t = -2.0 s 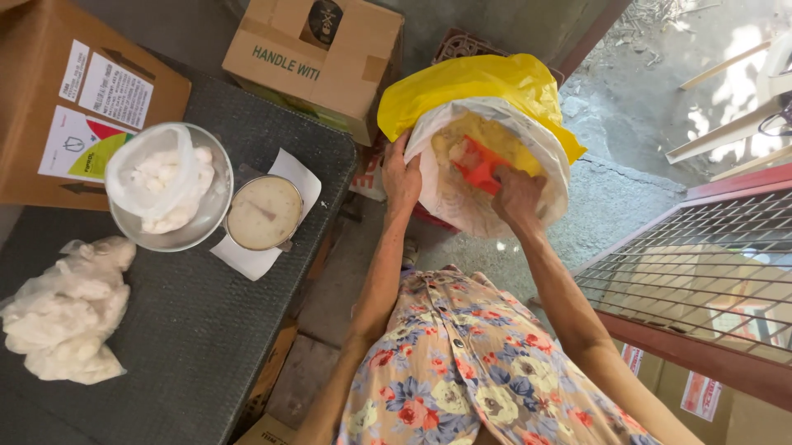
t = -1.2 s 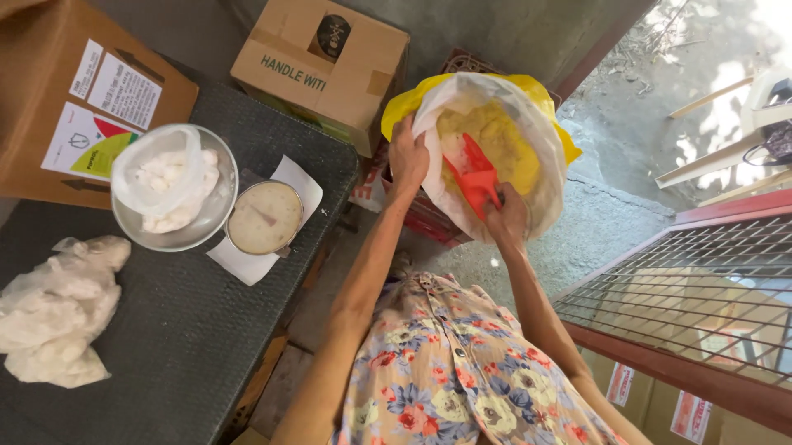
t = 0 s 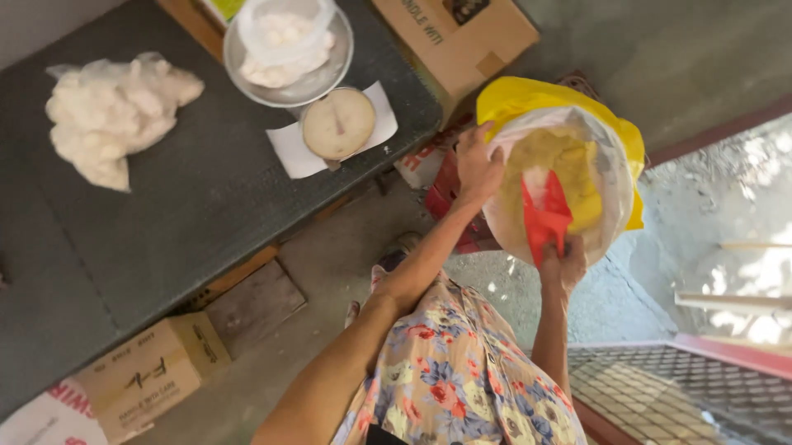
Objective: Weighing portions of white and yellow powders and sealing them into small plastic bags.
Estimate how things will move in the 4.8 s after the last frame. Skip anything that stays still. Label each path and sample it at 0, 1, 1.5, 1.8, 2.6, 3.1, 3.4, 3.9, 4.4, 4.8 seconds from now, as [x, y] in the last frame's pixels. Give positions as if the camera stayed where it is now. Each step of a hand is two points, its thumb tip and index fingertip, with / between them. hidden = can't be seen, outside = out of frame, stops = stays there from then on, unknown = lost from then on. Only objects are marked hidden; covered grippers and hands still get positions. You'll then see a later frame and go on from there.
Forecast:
red plastic scoop: [544, 214] [481, 167] [323, 53] [260, 26] [241, 18] [235, 16] [254, 23] [305, 55] [504, 217] [543, 206]
small clear bag of white powder: [286, 42] [286, 42] [257, 53] [261, 55] [247, 63] [265, 59] [250, 65] [232, 45] [267, 65] [267, 65]
left hand: [499, 148]/[489, 122] [381, 150]/[379, 134] [186, 37]/[170, 27] [207, 20]/[213, 25] [185, 23]/[190, 21] [224, 38]/[226, 26] [196, 31]/[200, 25] [169, 36]/[161, 30] [452, 143]/[458, 139] [512, 195]/[511, 201]
right hand: [549, 244]/[558, 240] [501, 203]/[508, 194] [352, 70]/[357, 59] [280, 25]/[275, 1] [269, 16]/outside [258, 16]/[235, 2] [278, 26]/[266, 5] [330, 69]/[334, 61] [525, 238]/[536, 237] [547, 224]/[554, 213]

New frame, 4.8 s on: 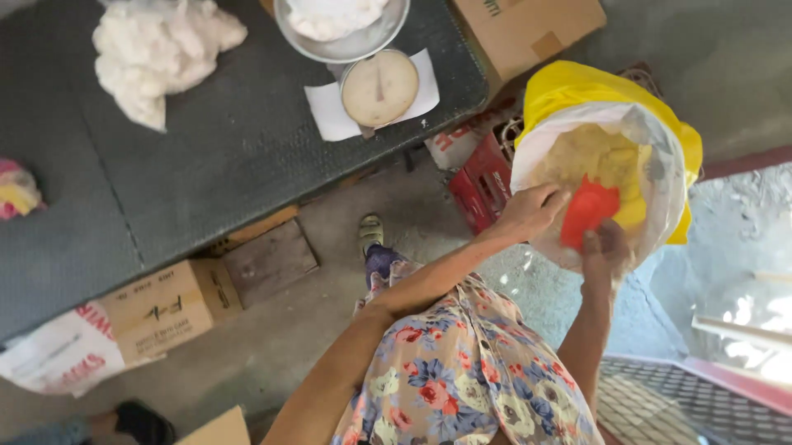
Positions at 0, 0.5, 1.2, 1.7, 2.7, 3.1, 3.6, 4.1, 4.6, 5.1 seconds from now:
red plastic scoop: [589, 213] [577, 201] stops
small clear bag of white powder: [334, 16] [334, 16] [334, 16] outside outside outside outside outside outside outside
left hand: [566, 195]/[561, 201] [536, 202]/[533, 188] [384, 75]/[373, 51] outside outside outside outside outside outside [349, 6]/outside
right hand: [590, 232]/[601, 223] [537, 212]/[528, 199] [457, 96]/[460, 72] outside outside [337, 21]/outside outside outside outside outside

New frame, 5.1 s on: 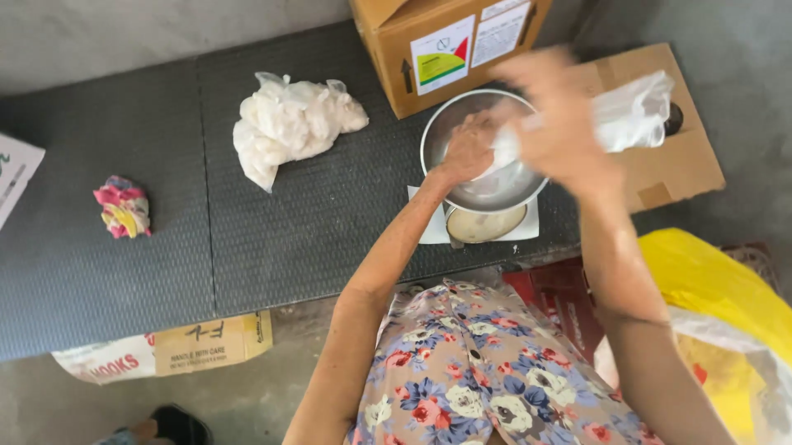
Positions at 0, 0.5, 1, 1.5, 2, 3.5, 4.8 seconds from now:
small clear bag of white powder: [520, 146] [495, 155] [491, 173] [596, 362] [454, 373] [383, 203] [369, 221]
left hand: [493, 151]/[502, 128] [499, 157]/[503, 137] [504, 159]/[502, 144] [583, 342]/[589, 346] [466, 357]/[468, 355] [376, 218]/[379, 216] [373, 220]/[376, 218]
right hand: [511, 106]/[508, 70] [533, 142]/[531, 146] [571, 216]/[555, 227] [522, 307]/[519, 316] [479, 304]/[483, 296] [370, 222]/[373, 217] [377, 214]/[380, 213]

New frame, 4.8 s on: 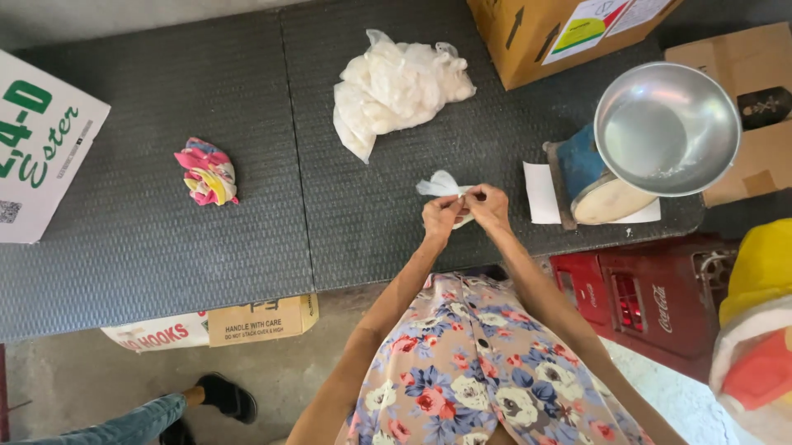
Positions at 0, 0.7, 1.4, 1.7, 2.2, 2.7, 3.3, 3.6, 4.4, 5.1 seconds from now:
small clear bag of white powder: [453, 200] [454, 200] [432, 189] [386, 132] [412, 147] stops
cardboard box marked Handle With Care: [746, 111] [746, 111] [746, 111] [746, 111] [746, 111] [746, 111] [746, 111] [746, 111] [746, 111] [722, 104]
left hand: [461, 200]/[461, 197] [457, 200]/[450, 192] [415, 164]/[412, 160] [363, 133]/[348, 124] [406, 138]/[433, 125] [474, 181]/[506, 183] [669, 325]/[680, 323] [617, 306]/[618, 290] [720, 181]/[732, 171] [691, 160]/[698, 154]
right hand: [466, 194]/[468, 193] [454, 186]/[454, 185] [418, 165]/[419, 161] [408, 113]/[406, 90] [405, 154]/[404, 130] [487, 198]/[485, 177] [639, 323]/[635, 312] [633, 295]/[629, 289] [780, 140]/[783, 131] [678, 135]/[681, 131]

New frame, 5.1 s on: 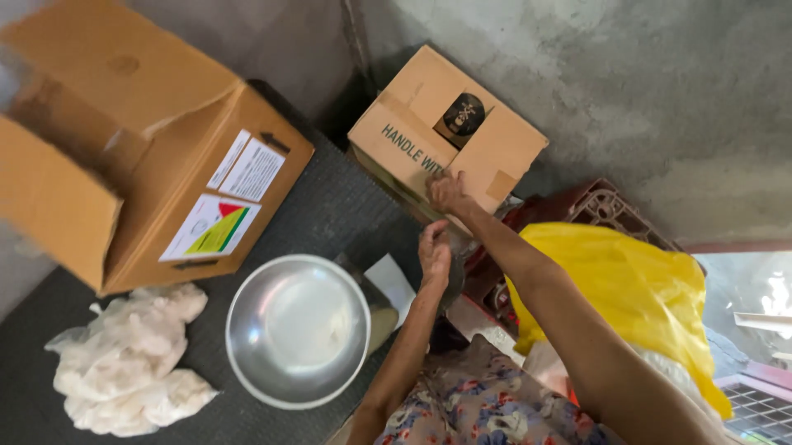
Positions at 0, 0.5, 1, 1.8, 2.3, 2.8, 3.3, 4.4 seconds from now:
cardboard box marked Handle With Care: [448, 136] [458, 148] [465, 158] [463, 171] [482, 176] [478, 174] [470, 181] [470, 223]
small loose-necked bag of white lumps: hidden hidden hidden hidden hidden hidden [459, 229] [501, 304]
left hand: [442, 234]/[445, 223] [499, 209]/[497, 201] [472, 200]/[475, 192] [489, 234]/[476, 209] [529, 285]/[527, 266] [530, 298]/[525, 279] [515, 298]/[519, 277] outside/[446, 427]
right hand: [431, 191]/[431, 184] [502, 197]/[505, 194] [490, 194]/[498, 184] [477, 230]/[480, 229] [476, 209]/[477, 211] [476, 212]/[472, 213] [462, 203]/[460, 201] [498, 370]/[494, 374]

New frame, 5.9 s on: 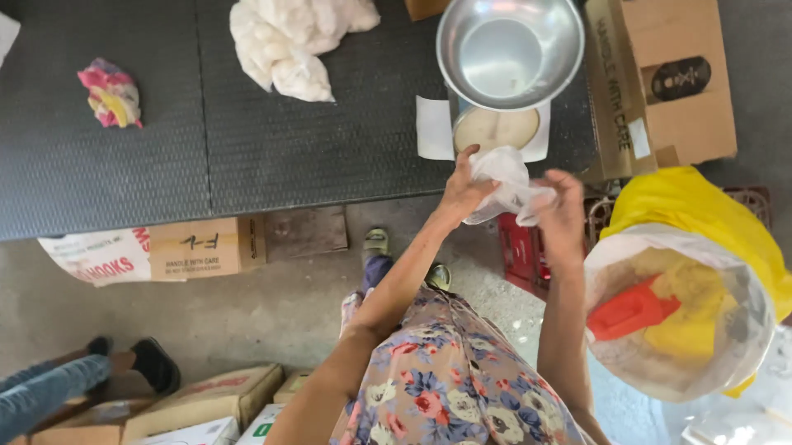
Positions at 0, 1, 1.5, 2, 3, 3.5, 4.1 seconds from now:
cardboard box marked Handle With Care: [662, 84] [662, 84] [662, 84] [695, 79] [673, 87] [674, 95] [696, 76]
small loose-necked bag of white lumps: [505, 183] [341, 131] stops
left hand: [495, 183]/[475, 145] [457, 170]/[465, 162] [582, 183]/[584, 173] [680, 122]/[631, 122] [625, 127]/[620, 104] [638, 113]/[624, 95] [633, 115]/[618, 103]
right hand: [558, 191]/[557, 176] [443, 199]/[457, 181] [650, 211]/[671, 197] outside [626, 124]/[629, 123] [653, 176]/[658, 186] [606, 170]/[610, 174]

